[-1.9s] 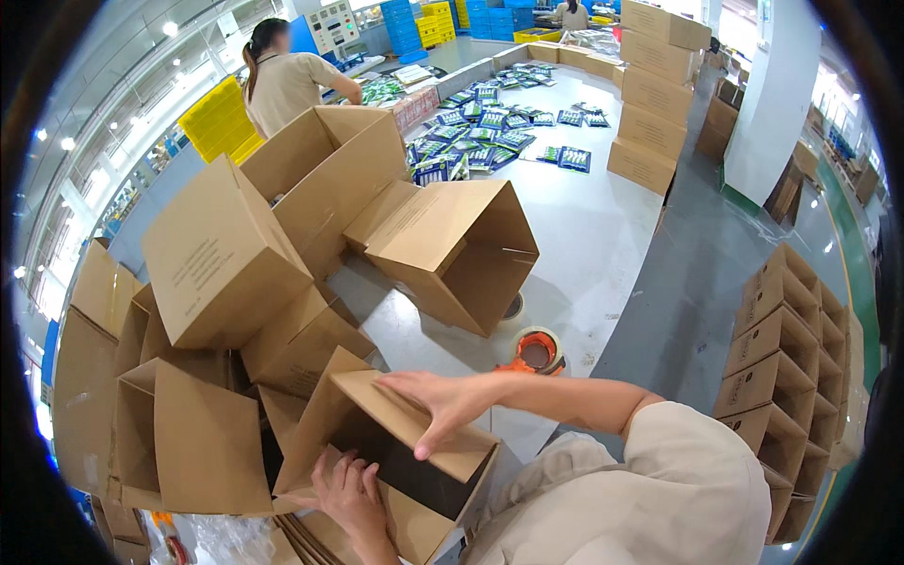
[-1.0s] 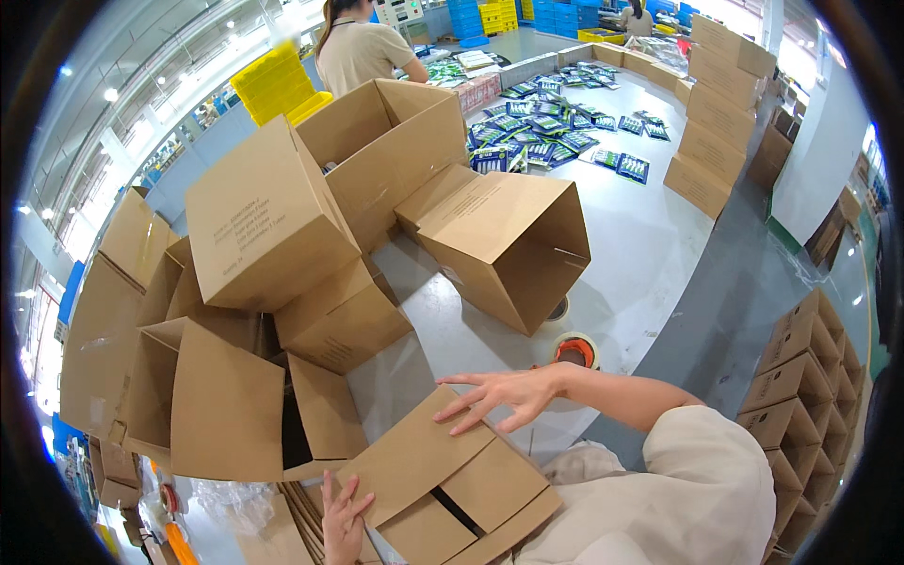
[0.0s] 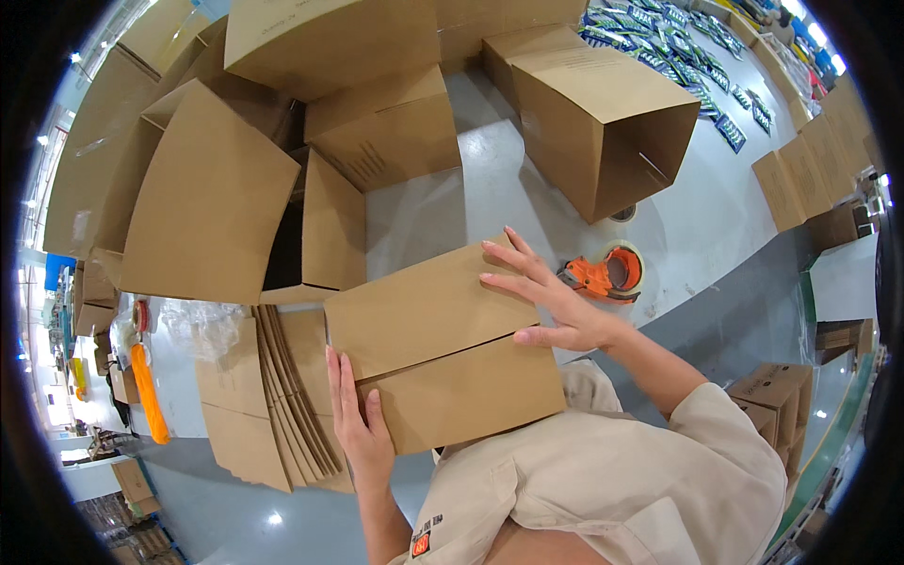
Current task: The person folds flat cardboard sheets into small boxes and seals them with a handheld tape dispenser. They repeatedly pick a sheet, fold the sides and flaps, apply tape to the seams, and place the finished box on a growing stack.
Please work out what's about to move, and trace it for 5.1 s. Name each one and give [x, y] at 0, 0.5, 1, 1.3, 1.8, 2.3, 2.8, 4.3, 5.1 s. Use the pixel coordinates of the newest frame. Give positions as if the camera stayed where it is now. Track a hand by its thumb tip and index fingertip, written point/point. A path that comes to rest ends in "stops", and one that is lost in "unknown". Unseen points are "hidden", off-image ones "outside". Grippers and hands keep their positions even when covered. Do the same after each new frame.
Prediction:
brown cardboard box: [445, 350] [441, 349] [475, 341] [469, 336] [423, 340] [423, 340] [423, 340] [473, 326] [477, 319]
orange tape dispenser: [605, 275] [605, 275] [620, 264] [624, 268] [510, 324] [503, 332] [481, 327] [639, 263] [591, 297]
left hand: [367, 392]/[344, 357] [374, 417]/[361, 380] [413, 411]/[404, 370] [423, 405]/[407, 363] [394, 380]/[399, 350] [424, 346]/[437, 347] [389, 346]/[395, 349] [427, 398]/[378, 280] [527, 376]/[535, 291]
right hand: [514, 332]/[483, 284] [554, 298]/[551, 246] [621, 279]/[631, 261] [661, 267]/[646, 247] [507, 340]/[528, 298] [500, 353]/[526, 305] [470, 344]/[514, 292] [630, 278]/[656, 237] [578, 305]/[606, 287]

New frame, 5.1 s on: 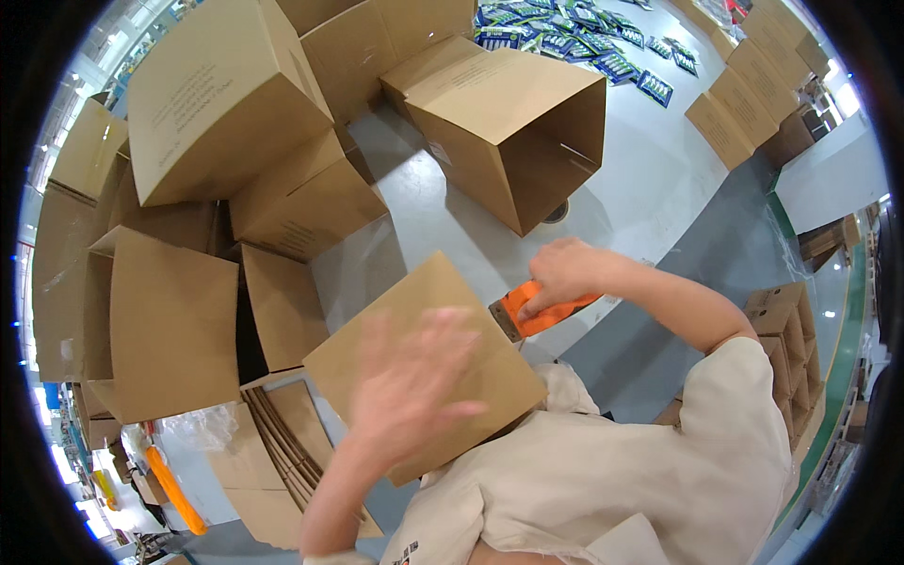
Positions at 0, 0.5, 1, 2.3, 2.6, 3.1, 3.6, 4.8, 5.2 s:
brown cardboard box: [427, 367] [405, 375] [450, 370] [56, 329] stops
brown cardboard box: [254, 480] [254, 480] [254, 480] [254, 480] [254, 480] [272, 479] [388, 459] [406, 440] [402, 413]
orange tape dispenser: [541, 307] [538, 274] [554, 280] stops
left hand: [485, 409]/[468, 333] [527, 372]/[516, 320] [381, 431]/[384, 391] [115, 435]/[101, 417] [284, 481]/[262, 500] [331, 540]/[331, 547] outside [298, 448]/[301, 447] [357, 427]/[271, 447]
right hand: [530, 318]/[555, 292] [542, 300]/[549, 271] [547, 260]/[490, 268] [179, 265]/[150, 224] [482, 358]/[478, 350] [409, 435]/[390, 418] [388, 510]/[321, 411] [499, 391]/[455, 345] [416, 382]/[373, 278]

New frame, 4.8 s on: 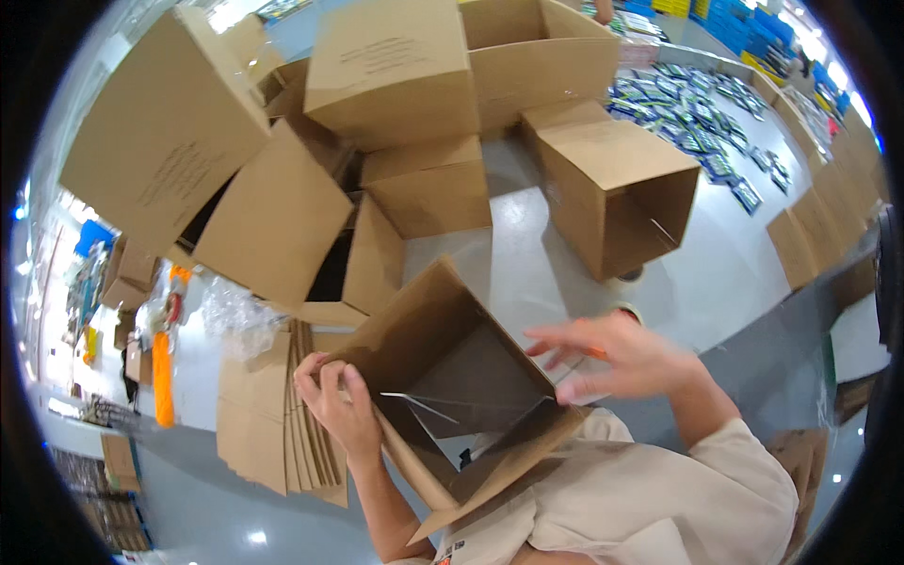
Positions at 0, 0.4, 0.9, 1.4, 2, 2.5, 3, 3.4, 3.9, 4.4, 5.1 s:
brown cardboard box: [445, 395] [448, 383] [483, 403] [473, 366] [477, 369] [478, 369] [477, 369] [455, 364] stops
orange tape dispenser: [610, 336] [610, 336] [610, 336] [610, 336] [610, 336] [602, 334] [640, 291] [484, 355] [486, 362] [460, 357] [445, 361]
left hand: [337, 370]/[339, 371] [396, 380]/[309, 361] [372, 424]/[375, 389] [382, 420]/[353, 385] [383, 405]/[372, 374] [395, 391]/[376, 359] [409, 388]/[389, 359] [400, 384]/[378, 361] [427, 366]/[440, 358] [402, 376]/[408, 372] [388, 385]/[397, 369]
right hand: [548, 372]/[525, 326] [467, 363]/[469, 262] [542, 342]/[508, 340] [539, 345]/[513, 339] [527, 366]/[509, 317] [608, 356]/[619, 334] [663, 310]/[652, 282] [489, 368]/[519, 344] [492, 374]/[522, 347] [459, 366]/[509, 333] [445, 372]/[494, 337]

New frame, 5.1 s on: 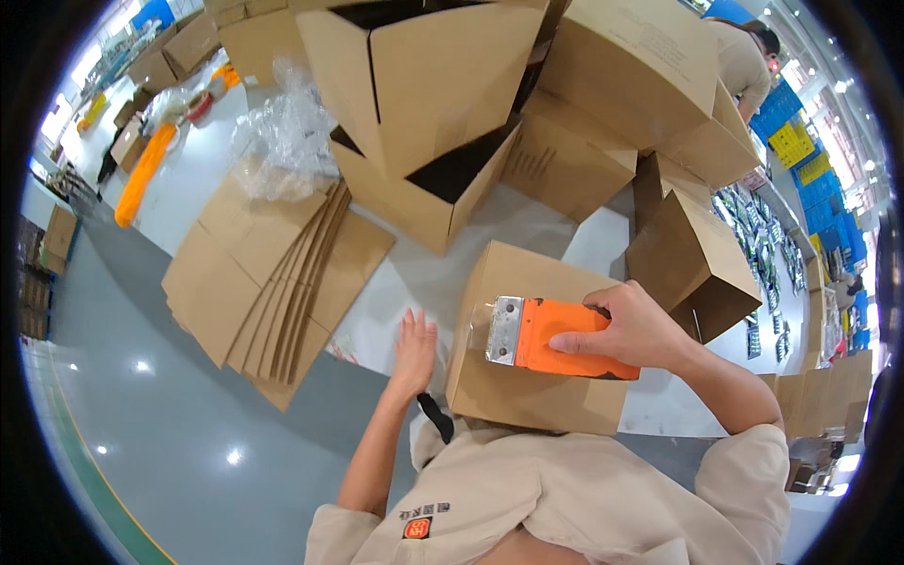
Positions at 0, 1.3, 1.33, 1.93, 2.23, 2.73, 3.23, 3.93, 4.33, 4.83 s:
brown cardboard box: [537, 339] [567, 345] [576, 346] [554, 337] [526, 345] [597, 231] [548, 211] [547, 201] stops
brown cardboard box: [233, 261] [233, 261] [233, 261] [233, 261] [233, 261] [233, 261] [233, 261] [251, 274] [411, 400] [509, 373]
orange tape dispenser: [561, 338] [602, 380] [605, 379] [606, 375] [609, 395] stops
left hand: [434, 317]/[433, 301] [493, 377]/[516, 270] [503, 374]/[533, 274] [624, 430]/[639, 387] [447, 329]/[442, 318] [458, 295]/[462, 230] [473, 246]/[469, 240] [268, 348]/[263, 345] outside/[326, 557] [483, 532]/[459, 494]
right hand: [552, 348]/[597, 337] [600, 381]/[594, 379] [600, 380]/[595, 378] [583, 391]/[605, 372] [641, 339]/[623, 310] [689, 294]/[674, 256] [573, 285]/[609, 268] [505, 381]/[503, 366] [442, 409]/[455, 306] [418, 376]/[464, 267]

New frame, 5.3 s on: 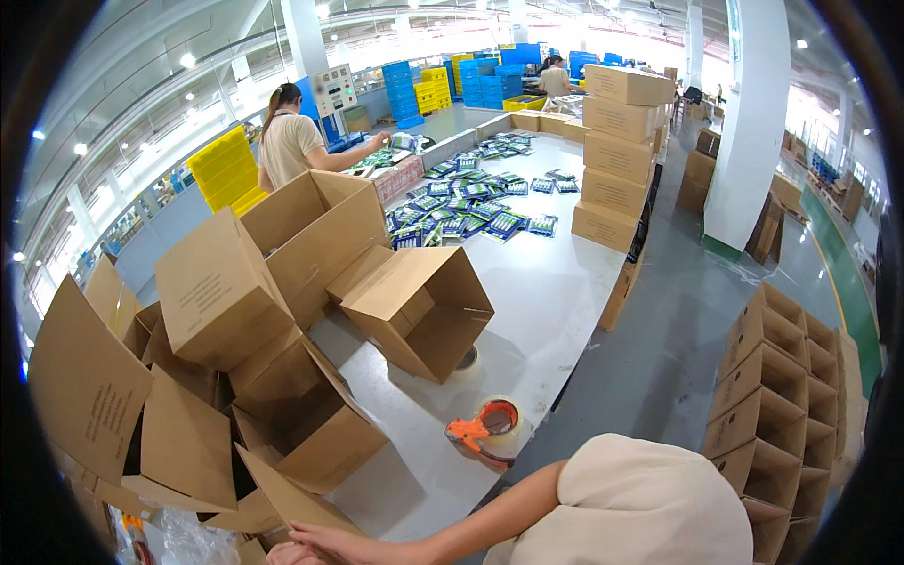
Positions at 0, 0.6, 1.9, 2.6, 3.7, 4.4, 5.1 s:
brown cardboard box: [304, 508] hidden [377, 547] [401, 546] [379, 541] [389, 536] [390, 522]
orange tape dispenser: [483, 427] [483, 427] [483, 427] [483, 427] [483, 427] [497, 420] [355, 521]
left hand: outside [358, 554]/[346, 547] [320, 557]/outside outside outside outside outside
right hand: outside/[286, 528] [336, 561]/[303, 525] [410, 528]/[356, 463] [409, 507]/[379, 506] [407, 494]/[380, 477] [515, 444]/[507, 412] [361, 530]/[365, 501]

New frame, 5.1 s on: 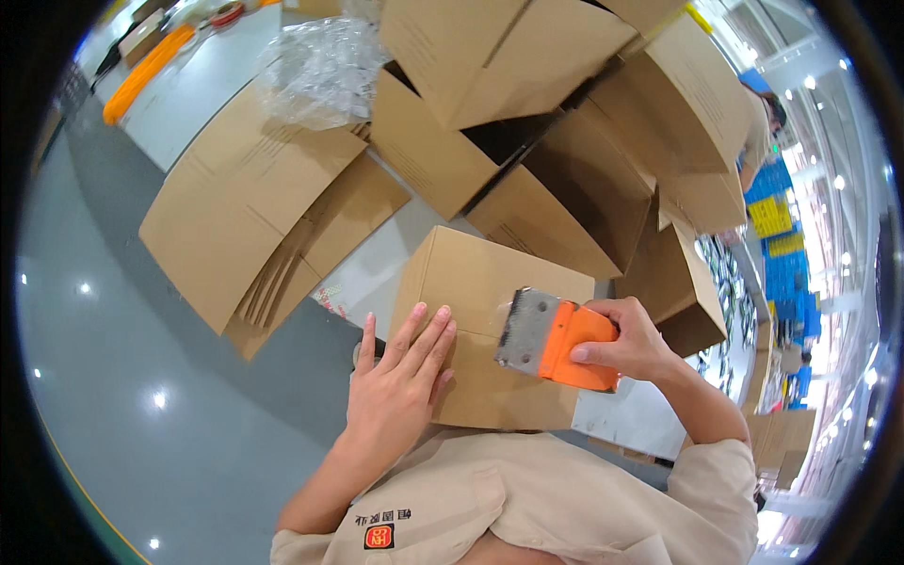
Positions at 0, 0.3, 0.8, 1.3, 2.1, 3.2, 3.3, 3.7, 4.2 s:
brown cardboard box: [487, 332] [485, 317] [485, 317] [485, 317] [494, 312] [510, 320] [507, 318] [500, 305] [493, 316]
orange tape dispenser: [559, 342] [558, 334] [545, 333] [535, 322] [531, 314] [545, 363] [542, 355] [562, 353] [559, 385]
left hand: [438, 371]/[447, 326] [483, 310]/[498, 308] [451, 294]/[456, 303] [402, 298]/[403, 301] [440, 357]/[415, 226] [419, 365]/[452, 235] [407, 349]/[445, 237] [571, 386]/[562, 347] [539, 348]/[555, 278]
right hand: [561, 359]/[568, 336] [566, 350]/[564, 326] [551, 347]/[566, 322] [528, 330]/[560, 312] [513, 320]/[555, 310] [553, 366]/[538, 356] [550, 359]/[536, 350] [548, 352]/[566, 347] [558, 411]/[570, 392]

